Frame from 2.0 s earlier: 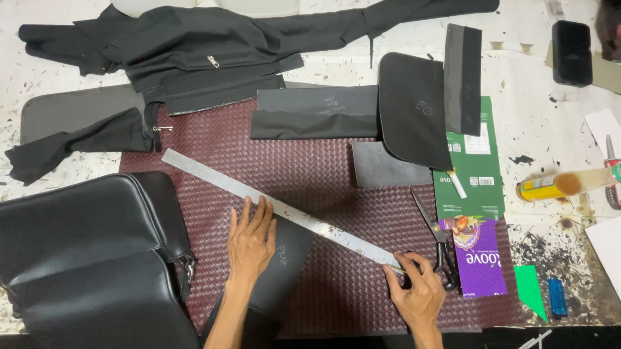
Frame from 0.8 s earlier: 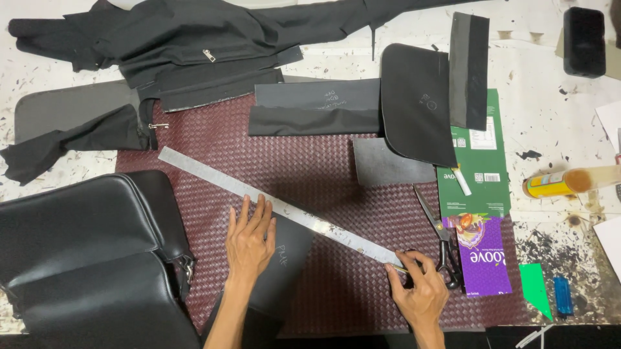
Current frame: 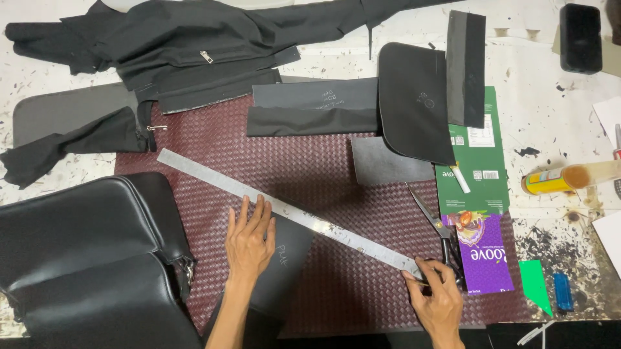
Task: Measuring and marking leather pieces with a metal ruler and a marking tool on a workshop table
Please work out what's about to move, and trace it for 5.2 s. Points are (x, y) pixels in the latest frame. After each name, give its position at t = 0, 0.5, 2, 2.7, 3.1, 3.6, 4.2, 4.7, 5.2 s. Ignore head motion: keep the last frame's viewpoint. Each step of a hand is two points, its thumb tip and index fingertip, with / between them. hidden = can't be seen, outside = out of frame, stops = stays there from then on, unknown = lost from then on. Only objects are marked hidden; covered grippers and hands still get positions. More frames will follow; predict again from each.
thin gold marking pen: (419, 281) (433, 283) (438, 288) (438, 287) (438, 287) (438, 287) (433, 272) (295, 188) (291, 187)
left hand: (272, 220)/(269, 203) (272, 219)/(269, 203) (271, 218)/(269, 203) (271, 218)/(269, 203) (270, 218)/(269, 203) (281, 220)/(268, 203) (306, 222)/(268, 202) stops
right hand: (407, 273)/(418, 259) (419, 274)/(437, 262) (422, 277)/(436, 267) (423, 276)/(436, 267) (423, 276)/(436, 267) (422, 277)/(436, 268) (441, 276)/(431, 278) (286, 192)/(282, 186) (280, 190)/(277, 185)

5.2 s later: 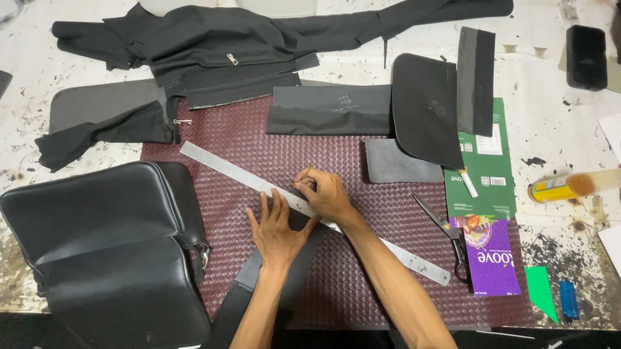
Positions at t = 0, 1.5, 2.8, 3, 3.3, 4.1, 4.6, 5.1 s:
long metal ruler: (308, 208) (311, 211) (330, 201) (330, 201) (340, 225) stops
long black leather strip with grey and white backing: (288, 286) (287, 292) (291, 291) (290, 311) (292, 330) (307, 308) stops
thin gold marking pen: (308, 183) (360, 200) (376, 226) (377, 226) (374, 243) (366, 308) (360, 306) (360, 308)
left hand: (319, 216)/(285, 197) (321, 216)/(286, 198) (284, 247)/(283, 243) (274, 266)/(280, 268) (270, 290)/(276, 292) (326, 334)/(276, 272) (346, 340)/(273, 279) (338, 330)/(278, 284)
right hand: (297, 186)/(294, 181) (351, 206)/(348, 206) (368, 230)/(377, 220) (370, 228)/(377, 217) (373, 277)/(347, 267) (341, 305)/(343, 317) (333, 302)/(348, 320) (332, 305)/(351, 324)

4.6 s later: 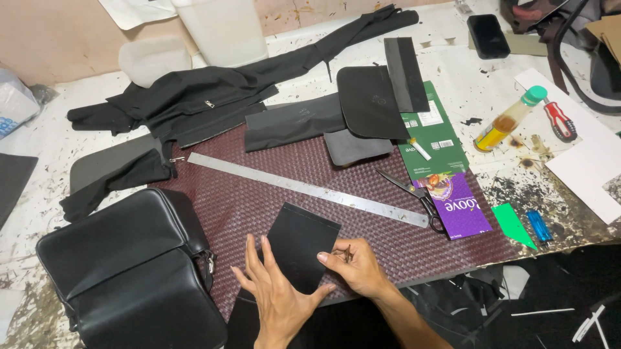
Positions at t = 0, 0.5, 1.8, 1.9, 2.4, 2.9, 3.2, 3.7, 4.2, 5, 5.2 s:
long metal ruler: (307, 189) (307, 189) (307, 189) (307, 189) (307, 189) (307, 189) (310, 187) (314, 195) (341, 128) (363, 163) (362, 236)
long black leather strip with grey and white backing: (296, 260) (297, 259) (287, 265) (282, 276) (290, 297) (283, 279) (287, 279) (254, 307) (111, 289) (387, 241) (390, 247)
thin gold marking pen: (343, 254) (342, 255) (345, 249) (345, 248) (343, 246) (357, 209) (352, 208) (353, 209) hidden hidden hidden
left hand: (336, 284)/(261, 238) (328, 278)/(265, 240) (294, 299)/(293, 269) (287, 303)/(288, 273) (266, 313)/(265, 292) (271, 254)/(267, 248) (275, 255)/(265, 246) (224, 318)/(228, 304) (57, 302)/(47, 315) (301, 264)/(300, 262) (290, 271)/(301, 276)
right hand: (319, 256)/(335, 269) (318, 258)/(338, 270) (321, 279)/(324, 245) (321, 270)/(324, 225) (320, 254)/(321, 251) (350, 215)/(353, 201) (350, 210)/(354, 194) (361, 206)/(361, 213) (454, 239)/(450, 233) (490, 239)/(492, 247) (445, 236)/(457, 249)

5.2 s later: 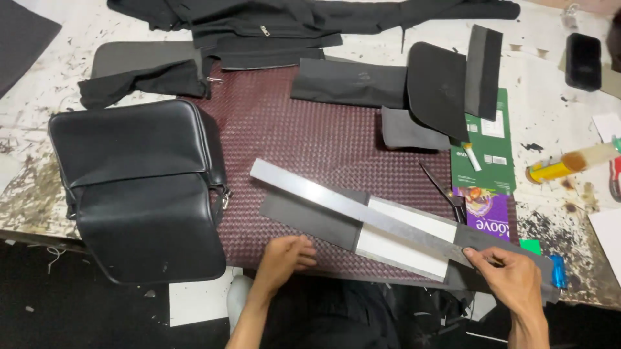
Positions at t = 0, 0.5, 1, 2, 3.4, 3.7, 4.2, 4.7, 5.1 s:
long metal ruler: (393, 225) (383, 221) (372, 199) (352, 177) (359, 155) (383, 170) (384, 183) (386, 192) (406, 197)
long black leather strip with grey and white backing: (406, 242) (403, 243) (401, 237) (392, 233) (385, 237) (388, 236) (387, 238) (388, 239) (396, 238)
thin gold marking pen: hidden (460, 243) (458, 236) (415, 164) (375, 190) (413, 220) (406, 219) (407, 220) (422, 228)
left hand: (302, 233)/(310, 242) (278, 200)/(258, 186) (281, 191)/(258, 176) (279, 189)/(259, 176) (280, 191)/(259, 172) (281, 191)/(260, 173) (280, 190)/(259, 174) (280, 190)/(259, 174) (286, 205)/(262, 174)
right hand: (469, 251)/(475, 267) (451, 241)/(467, 260) (442, 251)/(453, 229) (414, 185)/(408, 179) (379, 191)/(374, 187) (398, 229)/(404, 212) (395, 230)/(399, 215) (396, 229)/(399, 214) (415, 226)/(416, 212)

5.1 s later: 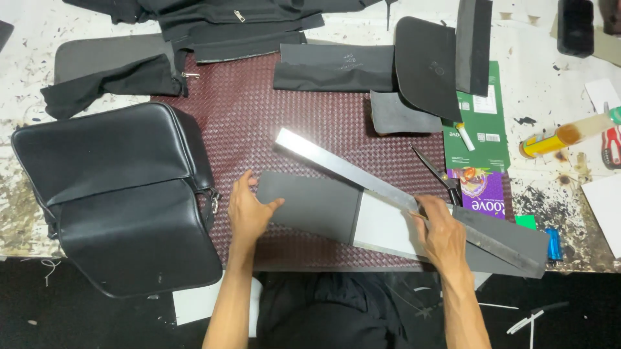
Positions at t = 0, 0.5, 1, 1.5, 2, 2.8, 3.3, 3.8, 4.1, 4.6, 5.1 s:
long metal ruler: (403, 199) (391, 211) (379, 236) (377, 227) (348, 208) (427, 221) stops
long black leather strip with grey and white backing: (393, 226) (396, 225) (383, 233) (352, 269) (342, 264) (342, 243) (316, 235) (343, 301) (344, 304) (326, 215) (321, 212)
thin gold marking pen: (419, 215) (437, 233) (439, 247) hidden hidden hidden hidden (479, 249) (499, 253) (481, 251) (457, 240)
left hand: (279, 203)/(251, 173) (261, 187)/(264, 186) (252, 216)/(255, 211) (221, 201)/(205, 203) (252, 192)/(242, 188) (270, 178)/(266, 162) (378, 117)/(371, 93) (415, 265)/(404, 250) (424, 277)/(404, 261) (418, 281)/(418, 277) (419, 282)/(411, 278)
right hand: (412, 214)/(413, 199) (430, 234)/(428, 209) (434, 246)/(430, 223) (453, 269)/(448, 240) (399, 246)/(398, 218) (361, 187)/(350, 178) (333, 185)/(346, 157) (511, 238)/(459, 238) (473, 256)/(475, 250) (457, 265)/(452, 257) (441, 257)/(435, 253)

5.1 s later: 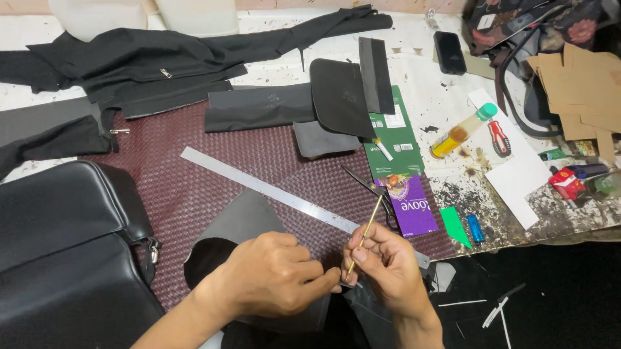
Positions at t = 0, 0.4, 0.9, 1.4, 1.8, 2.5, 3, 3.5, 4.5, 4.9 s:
long black leather strip with grey and white backing: (238, 231) (258, 305) (246, 294) stops
thin gold marking pen: (365, 234) (349, 209) (334, 177) (334, 177) (327, 170) (323, 168) (323, 168) (323, 167) (324, 167) (361, 159)
left hand: (333, 276)/(329, 275) (325, 243)/(308, 244) (302, 215)/(308, 213) (301, 213)/(307, 212) (305, 209)/(306, 204) (304, 208)/(298, 205) (306, 208)/(298, 204) (304, 207)/(295, 205) (303, 207)/(294, 206) (291, 197)/(290, 195)
right hand: (353, 250)/(351, 249) (341, 219)/(340, 221) (327, 185)/(325, 185) (324, 187)/(322, 187) (318, 179)/(316, 179) (313, 178)/(311, 178) (313, 179)/(311, 179) (313, 178)/(310, 179) (313, 179)/(311, 179) (354, 162)/(343, 166)

